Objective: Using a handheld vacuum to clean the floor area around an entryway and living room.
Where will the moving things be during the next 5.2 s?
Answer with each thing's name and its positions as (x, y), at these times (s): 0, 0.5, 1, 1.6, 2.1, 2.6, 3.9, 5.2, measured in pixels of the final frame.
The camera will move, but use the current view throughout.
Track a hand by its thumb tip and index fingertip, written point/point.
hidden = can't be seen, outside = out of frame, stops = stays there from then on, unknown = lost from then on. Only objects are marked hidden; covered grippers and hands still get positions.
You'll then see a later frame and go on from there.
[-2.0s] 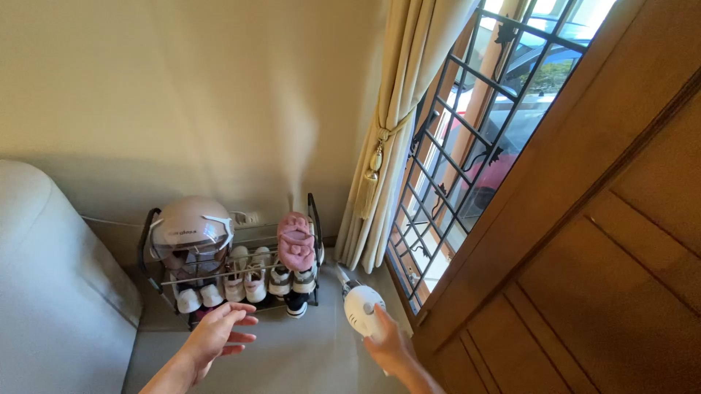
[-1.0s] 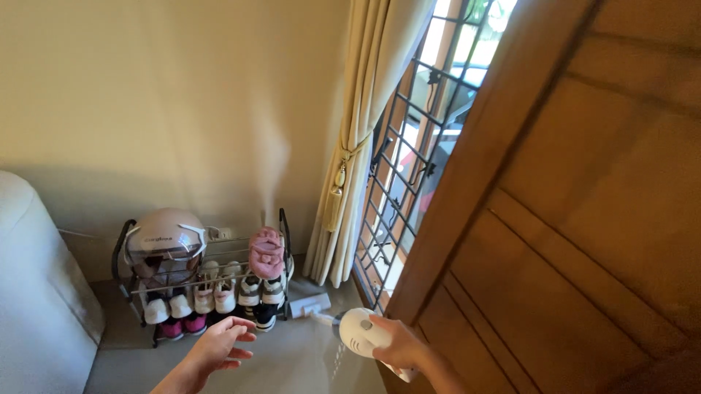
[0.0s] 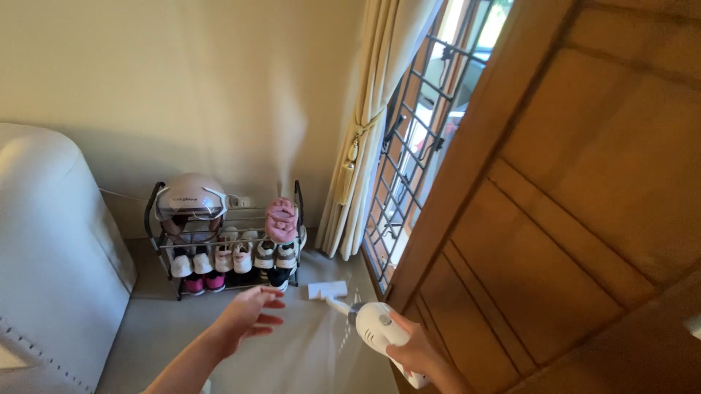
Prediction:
white handheld stick vacuum: (377, 325) (324, 247) (321, 235) (336, 268) (375, 358) (349, 333) (348, 254) (364, 282)
left hand: (270, 296)/(282, 296) (236, 234)/(248, 236) (238, 225)/(247, 228) (228, 248)/(238, 250) (253, 310)/(266, 311) (245, 301)/(257, 303) (253, 248)/(263, 251) (274, 263)/(283, 265)
right hand: (393, 349)/(391, 312) (333, 266)/(338, 240) (325, 252)/(331, 229) (346, 287)/(349, 258) (393, 382)/(387, 334) (362, 356)/(364, 316) (357, 274)/(360, 246) (376, 302)/(381, 295)

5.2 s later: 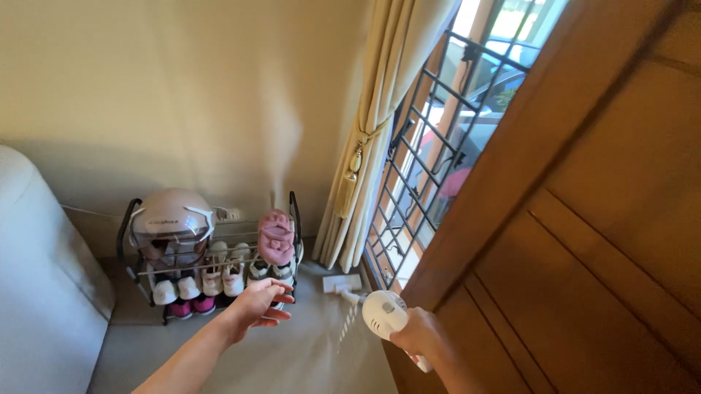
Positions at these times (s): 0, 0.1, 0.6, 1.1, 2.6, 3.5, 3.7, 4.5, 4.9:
white handheld stick vacuum: (382, 313) (378, 295) (362, 264) (388, 285) (445, 354) (402, 325) (431, 366) outside outside
left hand: (279, 291)/(289, 292) (280, 275)/(289, 276) (272, 241)/(281, 244) (282, 259)/(290, 263) (309, 339)/(318, 341) (289, 309)/(299, 313) (304, 329)/(313, 332) outside (305, 373)/(315, 373)
right hand: (396, 338)/(401, 328) (389, 321)/(399, 311) (371, 288)/(380, 277) (391, 298)/(406, 278) (479, 382)/(457, 333) (423, 358)/(419, 314) outside/(448, 350) outside outside

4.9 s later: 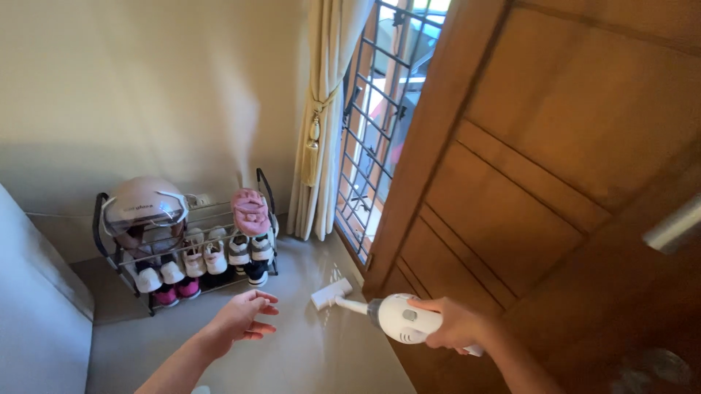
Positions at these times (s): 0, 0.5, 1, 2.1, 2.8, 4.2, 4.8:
white handheld stick vacuum: (400, 317) (325, 281) (369, 312) (399, 350) (306, 307) (381, 376) (306, 336)
left hand: (265, 302)/(274, 303) (213, 287)/(226, 288) (234, 314)/(245, 316) (234, 356)/(246, 355) (179, 322)/(194, 322) outside outside
right hand: (434, 344)/(408, 300) (335, 308)/(335, 271) (389, 341)/(386, 297) (443, 377)/(404, 326) (329, 335)/(318, 290) outside/(390, 347) (333, 351)/(318, 325)

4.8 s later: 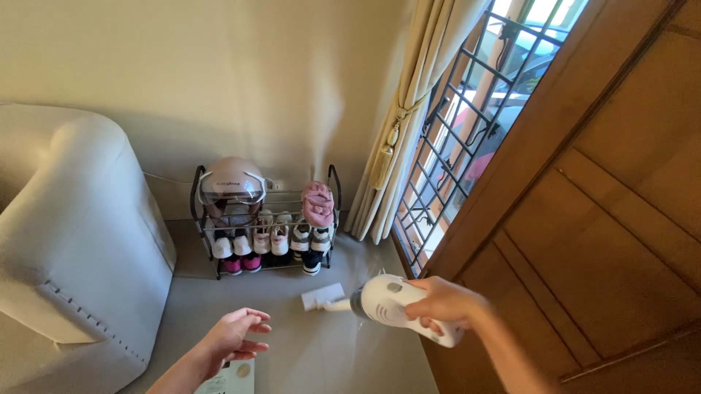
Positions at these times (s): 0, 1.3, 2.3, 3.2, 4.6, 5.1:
white handheld stick vacuum: (386, 300) (397, 316) (444, 367) (330, 290) outside outside
left hand: (254, 318)/(266, 322) (246, 326)/(258, 327) (258, 371)/(270, 368) (202, 289)/(214, 289) outside outside/(206, 393)
right hand: (410, 317)/(395, 295) (412, 335)/(409, 334) (510, 393)/(473, 358) (352, 311)/(346, 300) outside outside/(391, 376)

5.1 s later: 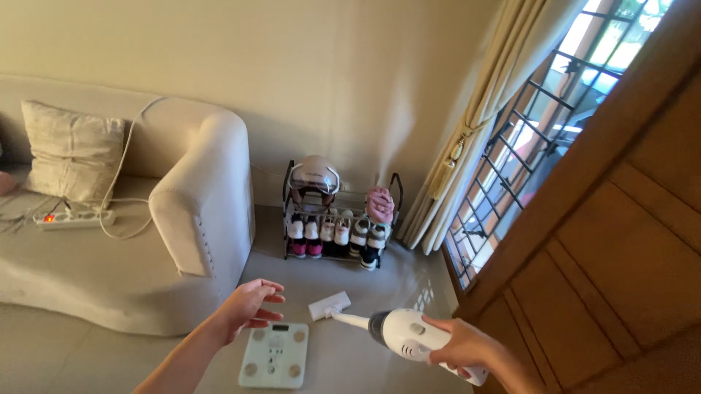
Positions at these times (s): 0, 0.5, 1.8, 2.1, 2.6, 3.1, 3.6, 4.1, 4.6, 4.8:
white handheld stick vacuum: (404, 333) (348, 277) (358, 279) (327, 255) (296, 241) (260, 234) (270, 217) (271, 205) (277, 195) (275, 190)
left hand: (270, 289)/(280, 292) (243, 242)/(252, 246) (241, 267)/(252, 268) (220, 246)/(230, 249) (216, 228)/(227, 232) (179, 241)/(194, 245) (190, 232)/(202, 238) (202, 220)/(214, 227) (211, 199)/(219, 204) (209, 196)/(216, 202)
right hand: (434, 361)/(424, 316) (366, 300)/(365, 268) (387, 296)/(367, 268) (353, 270)/(337, 244) (329, 255)/(307, 235) (263, 248)/(269, 227) (277, 229)/(276, 211) (281, 217)/(275, 200) (289, 208)/(278, 194) (292, 201)/(275, 190)

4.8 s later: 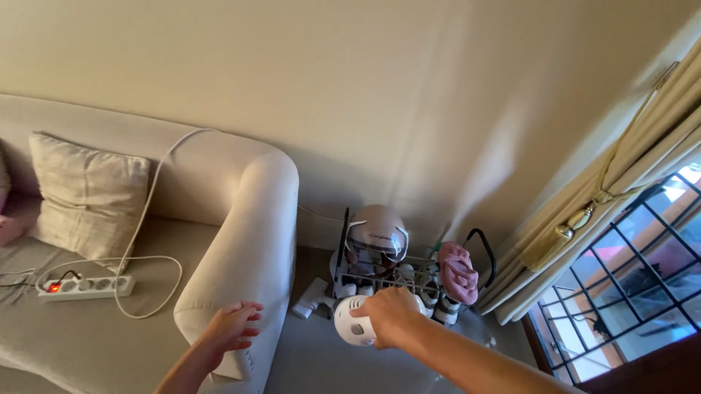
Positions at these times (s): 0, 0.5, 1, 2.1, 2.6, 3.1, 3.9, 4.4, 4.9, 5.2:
white handheld stick vacuum: (354, 320) (340, 314) (326, 308) (313, 330) (312, 323) (304, 326) outside outside outside outside
left hand: (252, 309)/(261, 311) (243, 302)/(248, 306) (262, 289)/(256, 291) (251, 286)/(249, 285) (249, 277)/(248, 279) (254, 284)/(252, 289) (258, 382)/(260, 374) outside outside outside
right hand: (382, 348)/(352, 316) (374, 337)/(339, 324) (356, 332)/(324, 314) (343, 369)/(308, 348) (340, 360)/(307, 344) (322, 369)/(307, 324) outside outside outside outside

